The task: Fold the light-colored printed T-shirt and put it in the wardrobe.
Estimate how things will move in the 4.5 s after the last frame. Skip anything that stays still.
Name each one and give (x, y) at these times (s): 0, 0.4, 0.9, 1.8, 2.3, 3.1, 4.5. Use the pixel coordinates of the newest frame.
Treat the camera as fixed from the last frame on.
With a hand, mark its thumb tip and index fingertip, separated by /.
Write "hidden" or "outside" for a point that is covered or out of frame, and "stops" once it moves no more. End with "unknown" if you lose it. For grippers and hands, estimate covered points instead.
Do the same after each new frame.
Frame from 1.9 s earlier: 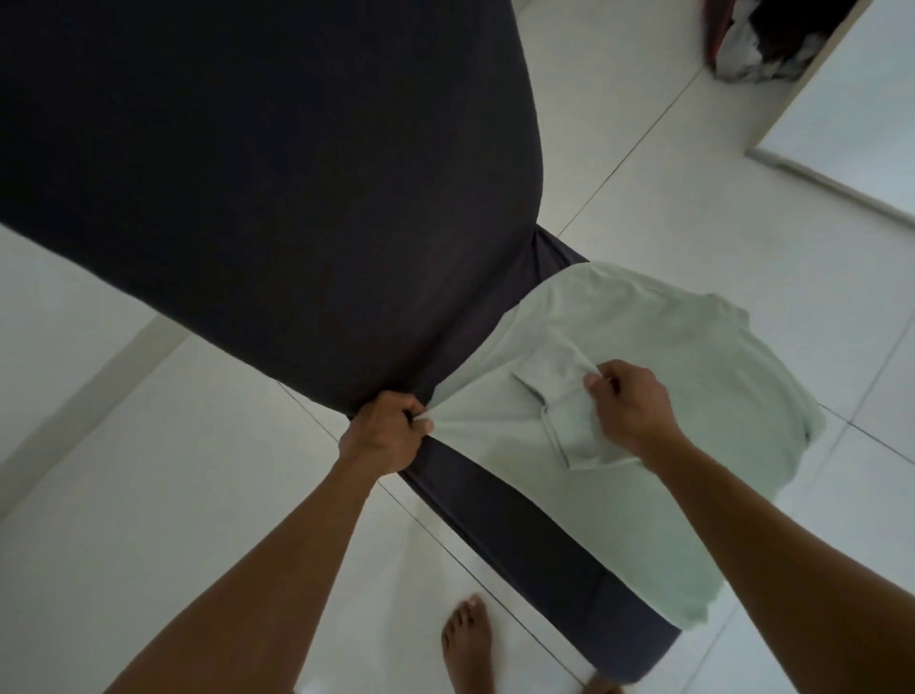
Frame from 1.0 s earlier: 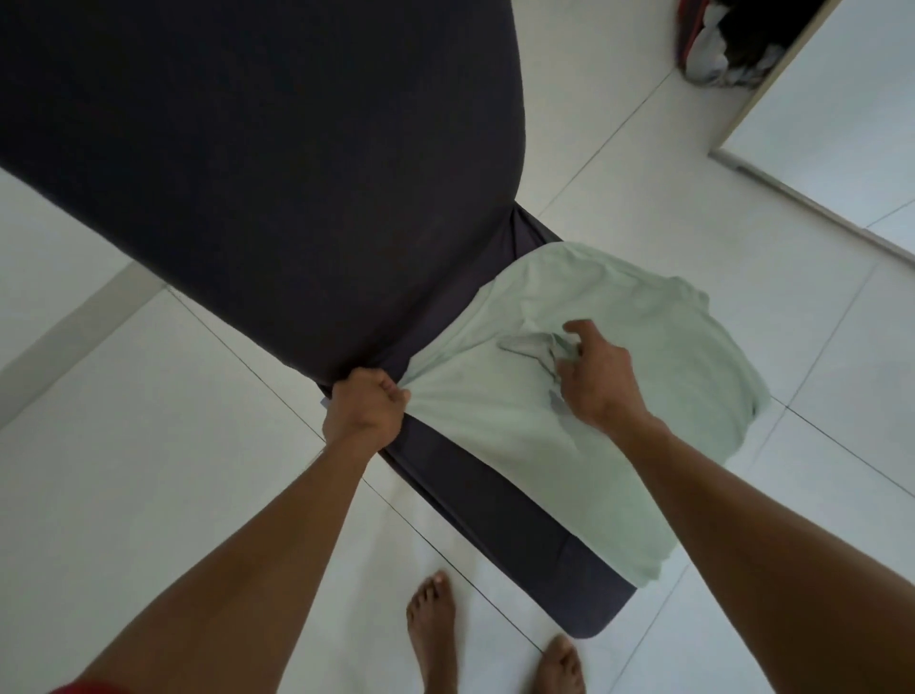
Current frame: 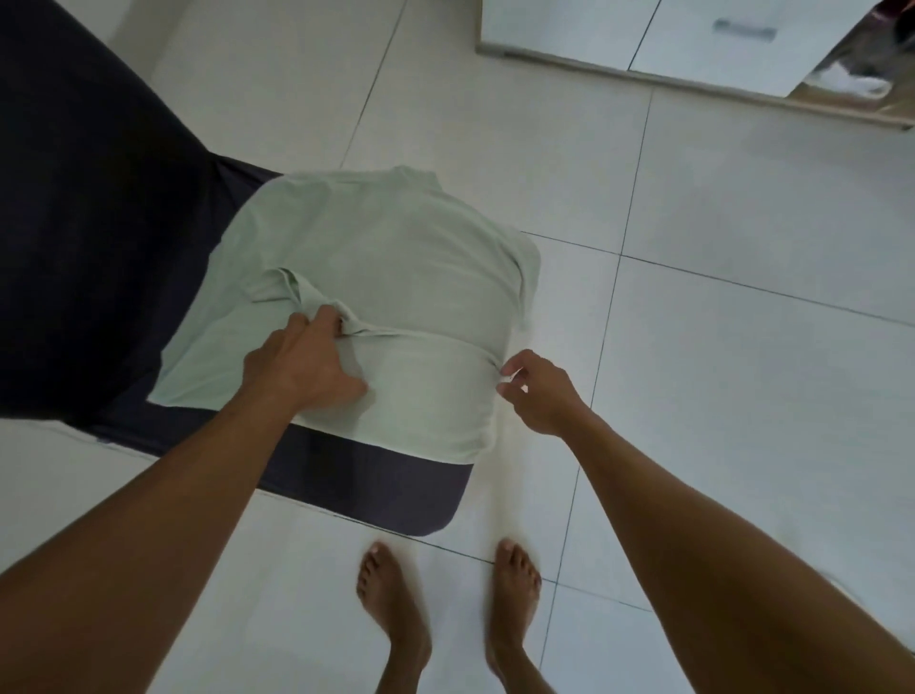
light green printed T-shirt: (379, 308) (385, 306) (389, 306) (368, 296) (343, 298) stops
left hand: (370, 389)/(336, 329) (420, 356)/(377, 304) (439, 382)/(401, 325) (266, 293)/(268, 257) (281, 220)/(267, 217) (279, 203)/(276, 212) (261, 342)/(260, 305)
right hand: (503, 384)/(505, 370) (507, 379)/(507, 374) (540, 397)/(537, 397) (323, 339)/(335, 280) (357, 252)/(368, 281) (363, 257)/(372, 284) (342, 370)/(348, 352)

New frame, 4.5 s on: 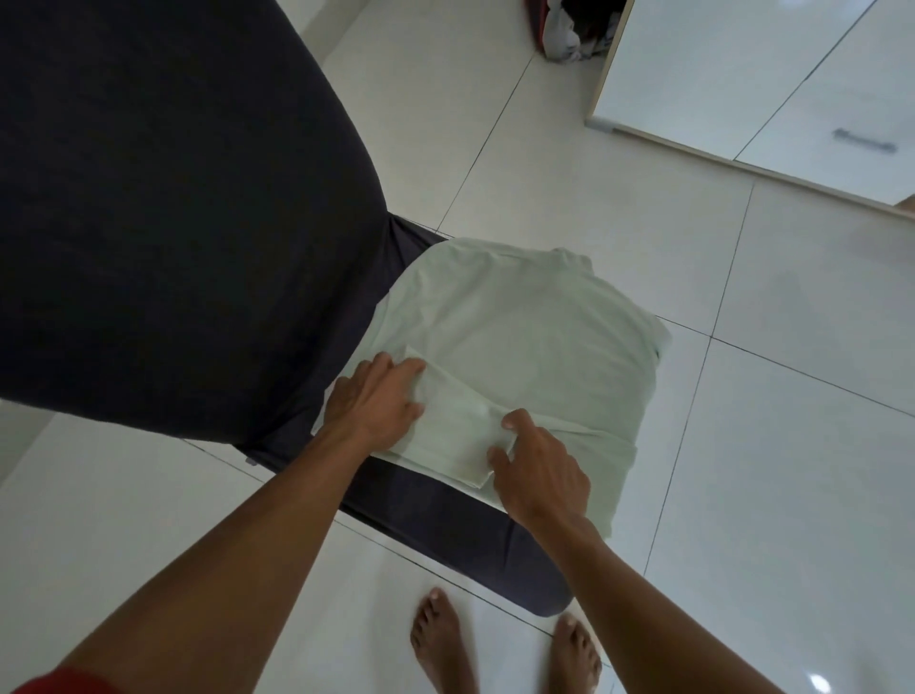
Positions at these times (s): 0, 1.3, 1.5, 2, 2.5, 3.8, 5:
light green printed T-shirt: (508, 372) (552, 381) (556, 372) (558, 381) (527, 409) (517, 390) (506, 407)
left hand: (422, 400)/(421, 362) (600, 272)/(578, 273) (601, 272)/(575, 261) (573, 279)/(573, 248) (491, 325)/(480, 313) (411, 395)/(401, 400) (405, 292)/(407, 260)
right hand: (501, 442)/(505, 423) (662, 314)/(669, 320) (665, 328)/(670, 323) (704, 348)/(708, 345) (691, 449)/(692, 435) (442, 441)/(429, 420) (627, 371)/(620, 354)

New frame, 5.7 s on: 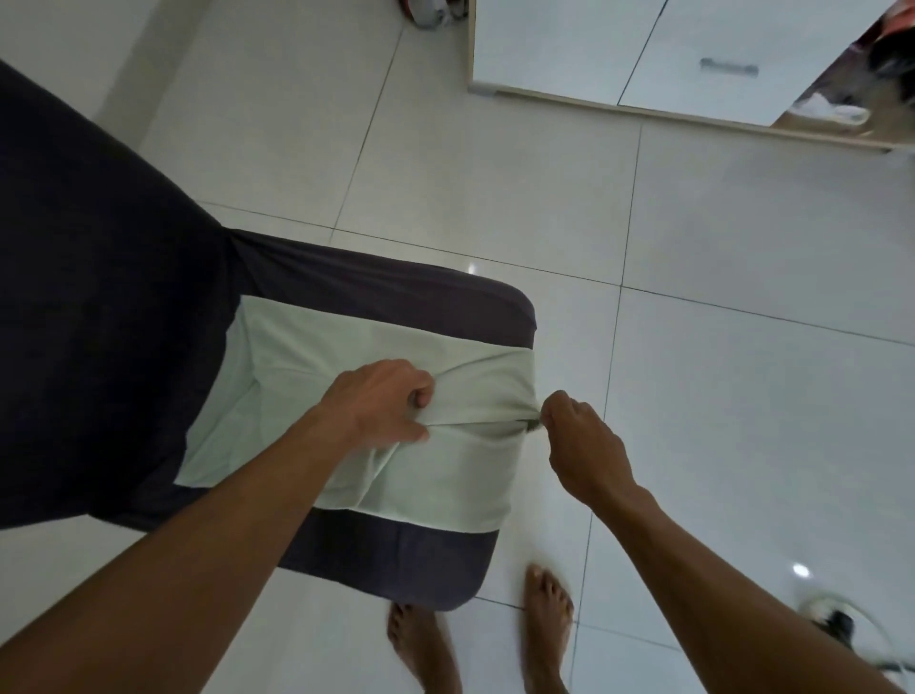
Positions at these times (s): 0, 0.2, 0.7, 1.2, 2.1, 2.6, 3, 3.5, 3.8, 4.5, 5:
light green printed T-shirt: (393, 422) (405, 419) (404, 424) (384, 410) (360, 421) (376, 414) (369, 410) (370, 413) (366, 413) (378, 414) (393, 413)
left hand: (429, 434)/(421, 406) (422, 433)/(420, 409) (424, 439)/(416, 424) (315, 438)/(295, 443) (295, 384)/(268, 353) (274, 406)/(267, 380) (284, 385)/(267, 364) (277, 381)/(273, 349) (317, 380)/(316, 338) (377, 409)/(355, 378) (383, 460)/(351, 465)
right hand: (565, 424)/(549, 420) (562, 456)/(548, 450) (554, 466)/(546, 455) (424, 462)/(420, 429) (353, 350)/(393, 355) (395, 368)/(414, 359) (396, 349)/(402, 359) (392, 368)/(417, 348) (409, 407)/(401, 387) (417, 374)/(393, 344) (483, 340)/(459, 324)

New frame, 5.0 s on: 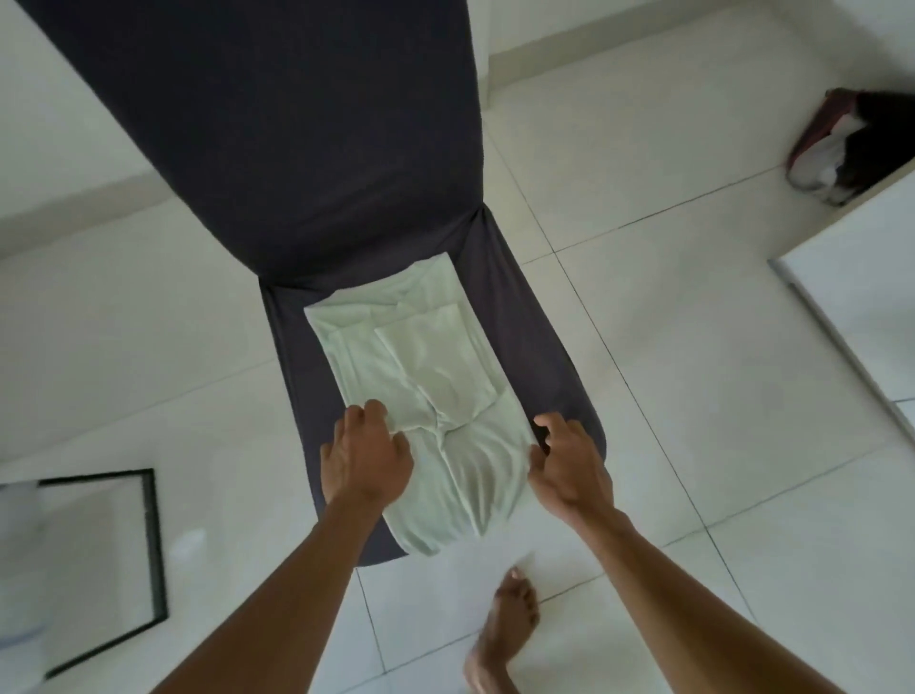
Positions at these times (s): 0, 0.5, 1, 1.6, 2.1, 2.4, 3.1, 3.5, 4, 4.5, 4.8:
light green printed T-shirt: (436, 415) (441, 438) (447, 443) (467, 499) (510, 602) (516, 599) (430, 419) (426, 391) (427, 388) (425, 384) (423, 381)
left hand: (399, 432)/(383, 412) (426, 574)/(407, 561) (451, 564)/(437, 560) (490, 644)/(482, 636) outside outside (350, 367)/(340, 371) (361, 332)/(344, 345) (330, 308)/(331, 322) (335, 325)/(313, 341) (354, 406)/(359, 438)
right hand: (538, 444)/(538, 416) (550, 512)/(562, 487) (527, 536)/(546, 488) (554, 625)/(550, 601) outside (649, 690)/(649, 629) (466, 324)/(465, 330) (431, 294)/(450, 301) (448, 266)/(450, 281) (454, 285)/(467, 277) (485, 357)/(496, 356)

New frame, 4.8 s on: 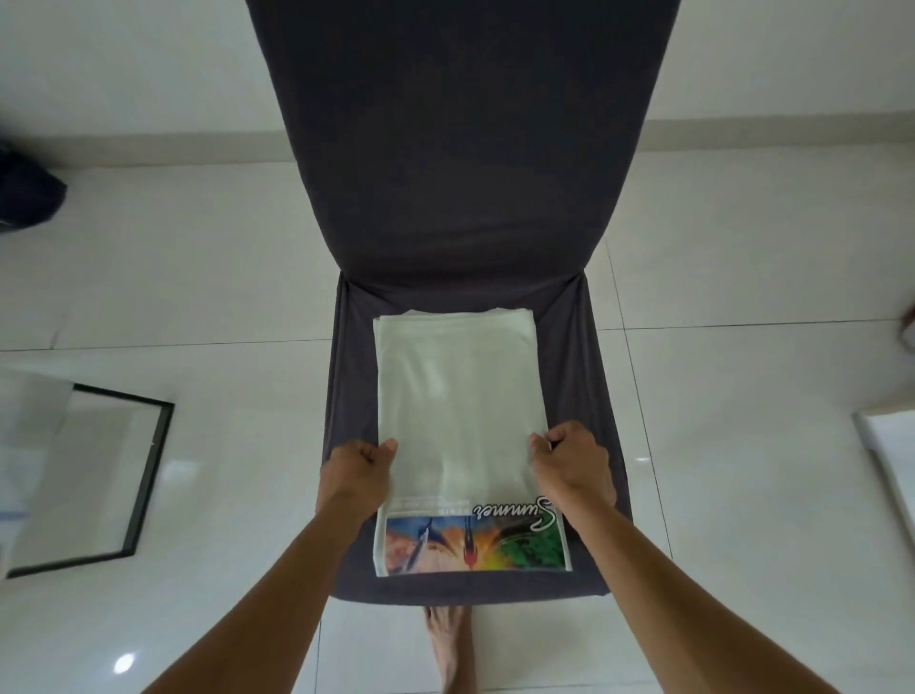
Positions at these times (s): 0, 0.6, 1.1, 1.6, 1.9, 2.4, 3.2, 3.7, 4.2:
light green printed T-shirt: (465, 436) (466, 445) (465, 447) (463, 443) (442, 444) (429, 437) (456, 361) (469, 482) (468, 469)
left hand: (388, 437)/(382, 473) (385, 512)/(381, 542) (402, 553)/(384, 576) (499, 435)/(483, 454) (475, 418)/(452, 419) (408, 347)/(408, 364) (359, 289)/(357, 322) (401, 490)/(385, 516) (406, 442)/(402, 460)
right hand: (536, 434)/(546, 435) (542, 499)/(552, 513) (556, 539)/(567, 532) (515, 473)/(521, 476) (456, 490)/(441, 462) (491, 449)/(472, 477) (547, 285)/(532, 319) (539, 474)/(548, 501) (524, 438)/(519, 462)

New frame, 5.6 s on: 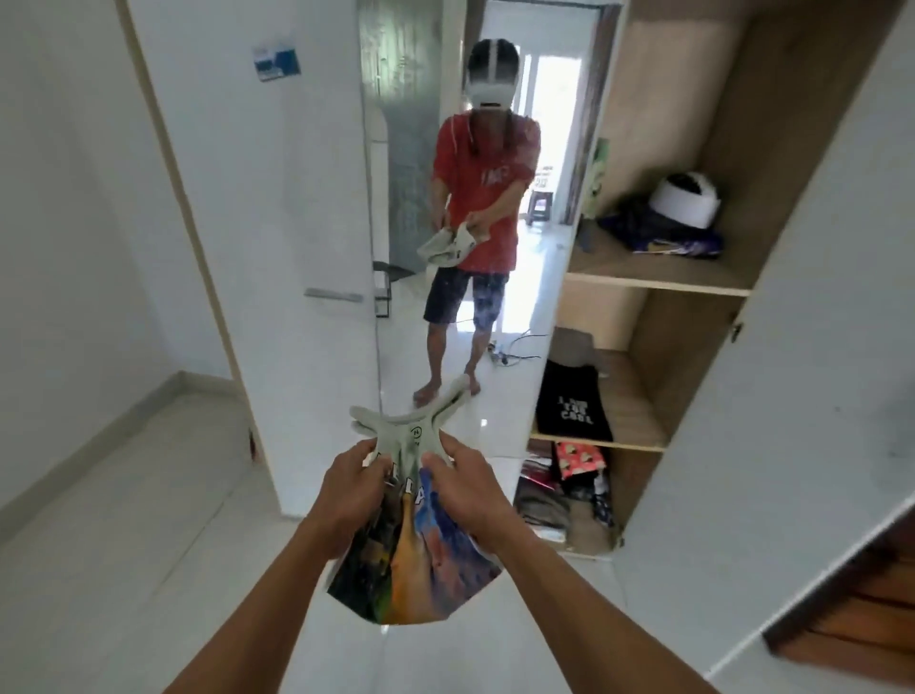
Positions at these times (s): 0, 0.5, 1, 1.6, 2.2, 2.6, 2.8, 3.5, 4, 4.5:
light green printed T-shirt: (412, 508) (592, 454) (604, 387) (579, 387) (573, 392) stops
left hand: (384, 451)/(401, 442) (581, 412)/(593, 410) (593, 364)/(592, 358) (566, 369)/(562, 361) (552, 386)/(537, 394) (549, 391)/(540, 397) (547, 409)/(540, 409) (560, 399)/(549, 390) (565, 406)/(555, 397) (574, 385)/(567, 378)
right hand: (430, 457)/(408, 446) (609, 421)/(601, 405) (618, 367)/(618, 361) (594, 371)/(592, 361) (596, 389)/(603, 390) (597, 401)/(603, 396) (601, 409)/(605, 406) (595, 412)/(605, 401) (586, 411)/(586, 401) (596, 391)/(597, 381)

